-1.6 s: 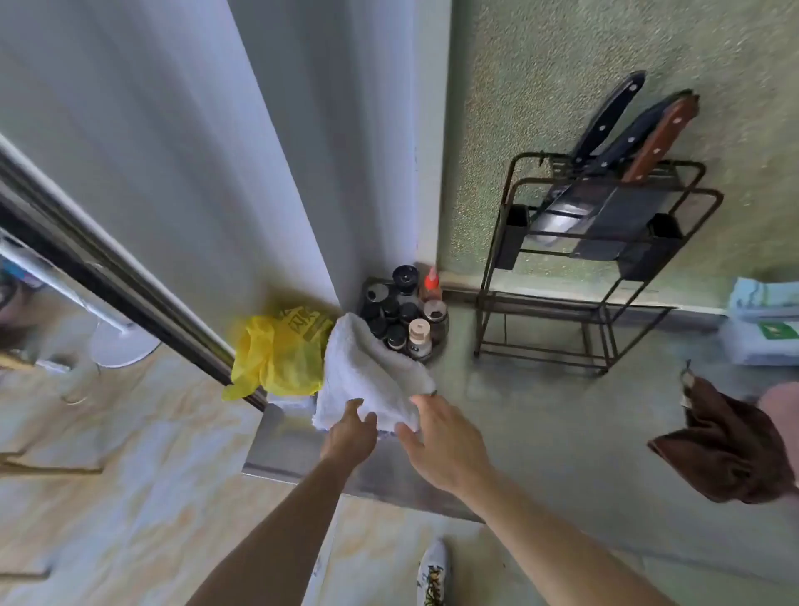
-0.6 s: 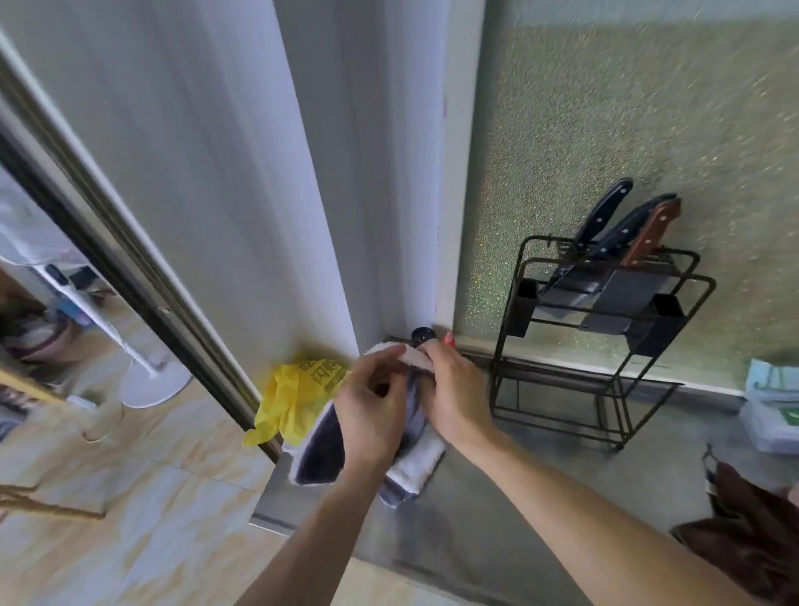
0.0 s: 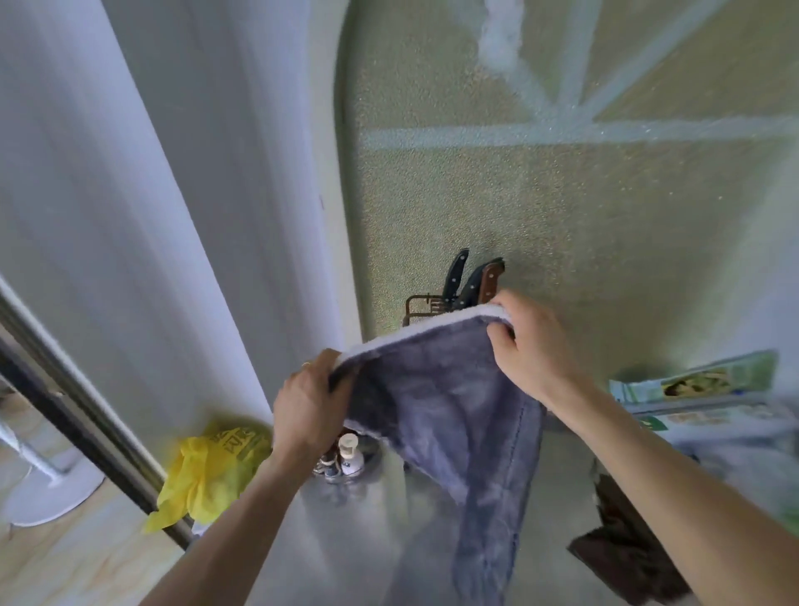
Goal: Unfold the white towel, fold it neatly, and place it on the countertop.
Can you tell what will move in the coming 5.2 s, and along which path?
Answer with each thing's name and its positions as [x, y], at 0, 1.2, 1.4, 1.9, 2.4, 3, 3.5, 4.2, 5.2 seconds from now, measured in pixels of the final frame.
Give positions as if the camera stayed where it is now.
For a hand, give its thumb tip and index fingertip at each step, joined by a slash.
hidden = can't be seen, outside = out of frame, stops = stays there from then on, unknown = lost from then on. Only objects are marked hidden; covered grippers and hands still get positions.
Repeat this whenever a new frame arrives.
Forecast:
white towel with gray backing: [447, 406] [497, 394] [509, 421] [482, 434] [487, 481] [460, 587] [451, 554] [450, 537] [458, 540]
left hand: [353, 367]/[335, 381] [422, 448]/[427, 431] [390, 445]/[397, 437] [360, 365]/[360, 365] [338, 493]/[347, 475] outside [342, 510]/[334, 510] [355, 490]/[339, 512] [448, 543]/[447, 506]
right hand: [500, 320]/[496, 320] [532, 316]/[538, 253] [606, 342]/[601, 288] [611, 372]/[617, 380] [637, 530]/[637, 512] outside [564, 527]/[569, 531] [550, 508]/[556, 514] [554, 563]/[581, 568]

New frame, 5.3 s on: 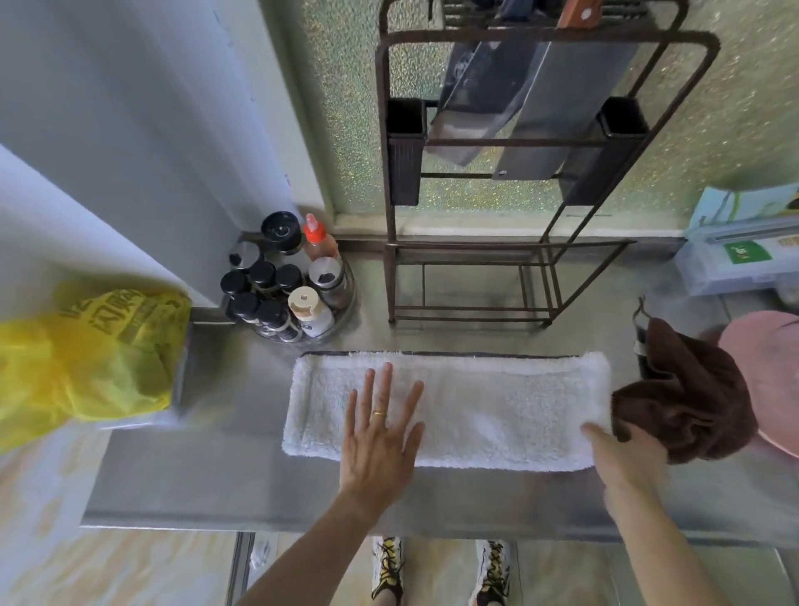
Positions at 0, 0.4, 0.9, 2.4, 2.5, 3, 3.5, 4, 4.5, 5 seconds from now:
white towel with gray backing: [447, 411] [360, 406] [344, 406] [376, 394] [366, 396] [371, 395] [372, 391] [378, 409] [503, 441] [663, 401]
left hand: [417, 423]/[413, 380] [317, 406]/[328, 386] [301, 406]/[291, 381] [386, 423]/[387, 390] [354, 412]/[361, 388] [363, 380]/[380, 358] [362, 383]/[372, 346] [367, 383]/[379, 347] [458, 455]/[448, 406] [610, 413]/[588, 411]
right hand: [586, 425]/[598, 423] [380, 395]/[394, 369] [366, 418]/[371, 394] [390, 406]/[413, 376] [363, 410]/[387, 379] [358, 435]/[355, 420] [338, 429]/[375, 380] [381, 427]/[422, 422] [530, 456]/[526, 420] [655, 438]/[653, 371]

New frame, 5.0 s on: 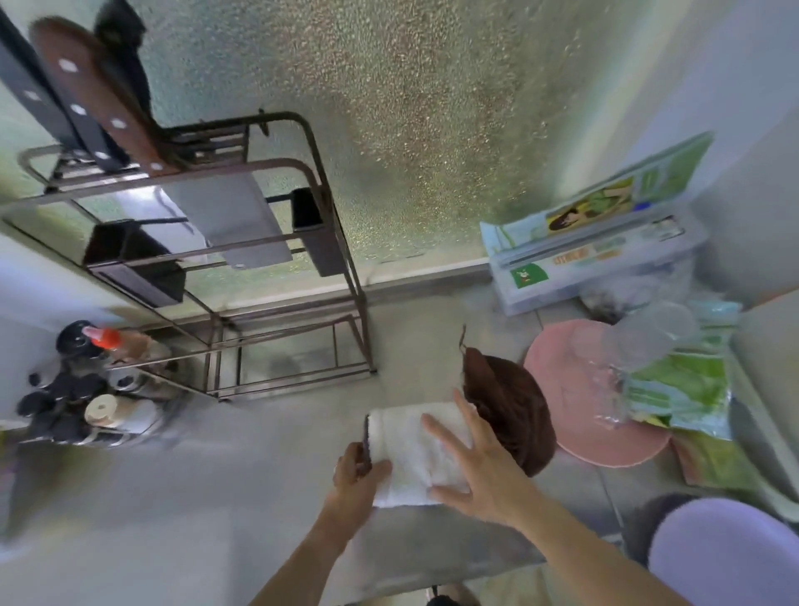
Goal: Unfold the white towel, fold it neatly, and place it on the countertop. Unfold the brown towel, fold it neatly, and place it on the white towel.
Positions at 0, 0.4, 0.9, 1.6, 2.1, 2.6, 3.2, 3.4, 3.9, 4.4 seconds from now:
white towel with gray backing: [418, 454] [436, 348] [423, 305] [425, 314] stops
brown towel: [514, 410] [514, 410] [514, 410] [514, 410] [493, 435] [304, 496] outside outside [61, 594] [128, 560]
left hand: [391, 468]/[384, 465] [412, 371]/[392, 354] [423, 349]/[420, 301] [457, 378]/[459, 341] [456, 426]/[462, 394] [263, 474]/[278, 464] outside outside outside outside
right hand: [431, 485]/[429, 417] [453, 376]/[446, 324] [441, 326]/[431, 285] [476, 373]/[495, 329] [486, 427]/[471, 379] [338, 470]/[350, 452] [77, 590]/[101, 542] [104, 579]/[106, 552] [174, 523]/[183, 506] [213, 478]/[212, 475]

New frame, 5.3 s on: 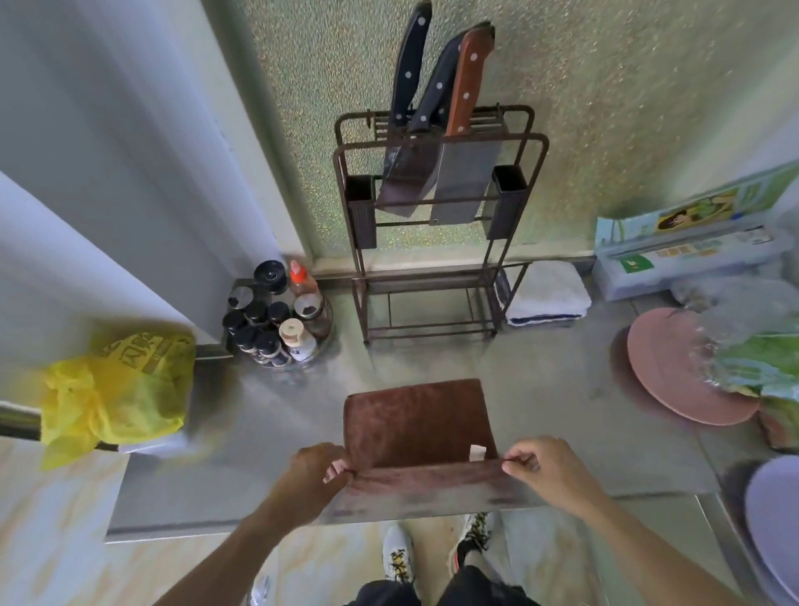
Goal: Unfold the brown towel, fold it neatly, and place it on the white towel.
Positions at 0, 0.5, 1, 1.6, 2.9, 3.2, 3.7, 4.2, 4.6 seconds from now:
brown towel: [419, 437] [421, 417] [420, 411] [427, 416] [443, 393] [444, 390] [442, 410] [446, 428] [451, 410]
left hand: [347, 478]/[352, 476] [344, 396]/[353, 393] [359, 398]/[349, 387] [366, 458]/[380, 448] [418, 362]/[411, 366] [424, 395]/[404, 385] [410, 438]/[415, 419] [423, 478]/[424, 442] [431, 406]/[418, 411]
right hand: [504, 470]/[507, 474] [473, 378]/[477, 379] [481, 401]/[499, 397] [480, 393]/[481, 379] [468, 372]/[475, 378] [471, 407]/[493, 404] [472, 443]/[466, 428] [477, 462]/[474, 452] [479, 408]/[485, 406]

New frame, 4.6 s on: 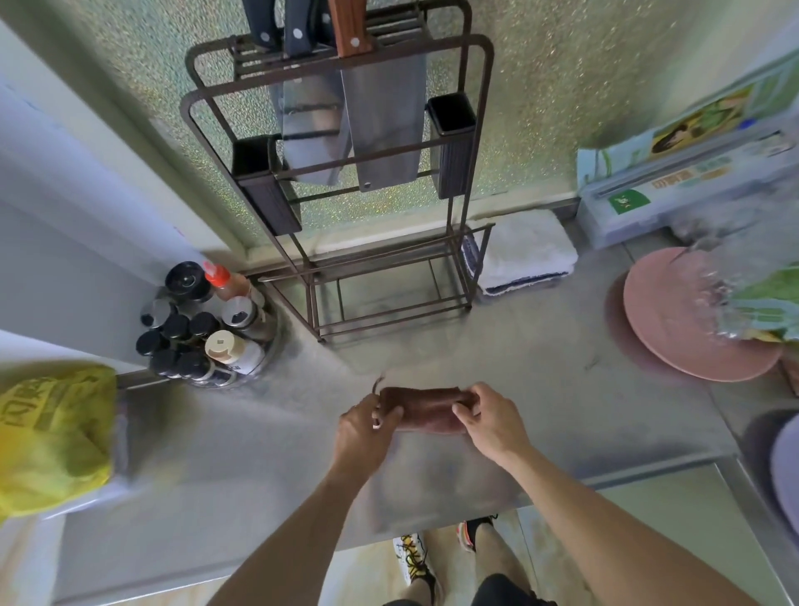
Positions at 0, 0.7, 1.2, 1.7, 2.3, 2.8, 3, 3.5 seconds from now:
brown towel: [424, 410] [417, 410] [416, 413] [423, 409] [551, 262] [526, 240] [523, 228] [518, 240]
left hand: [399, 410]/[386, 417] [387, 417]/[374, 402] [417, 442]/[404, 402] [391, 449]/[395, 416] [535, 286]/[526, 268] [526, 262]/[503, 243] [520, 244]/[507, 227] [520, 252]/[507, 221]
right hand: [456, 403]/[464, 398] [450, 398]/[452, 374] [416, 434]/[424, 384] [462, 432]/[440, 398] [592, 308]/[570, 262] [548, 261]/[538, 236] [535, 226]/[529, 205] [526, 248]/[523, 224]

